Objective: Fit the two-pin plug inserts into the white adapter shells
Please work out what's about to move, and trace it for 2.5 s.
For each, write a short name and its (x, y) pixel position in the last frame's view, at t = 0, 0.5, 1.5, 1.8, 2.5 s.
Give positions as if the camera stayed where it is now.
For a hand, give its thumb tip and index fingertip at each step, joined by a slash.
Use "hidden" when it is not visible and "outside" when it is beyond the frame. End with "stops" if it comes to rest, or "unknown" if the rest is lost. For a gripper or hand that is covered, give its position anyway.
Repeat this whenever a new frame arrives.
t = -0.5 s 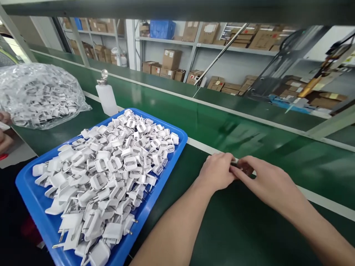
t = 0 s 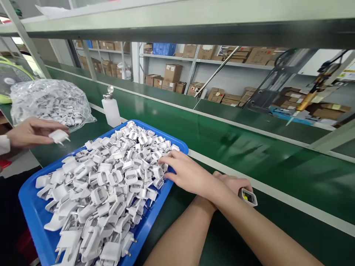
white adapter shell: hidden hidden (239, 197) (243, 197) (240, 206)
white two-pin plug insert: hidden (211, 160) (259, 194) (261, 193) (250, 203)
right hand: (166, 171)/(158, 164) (207, 165)/(206, 161) (258, 191)/(259, 197) (258, 190)/(259, 195) (248, 202)/(253, 209)

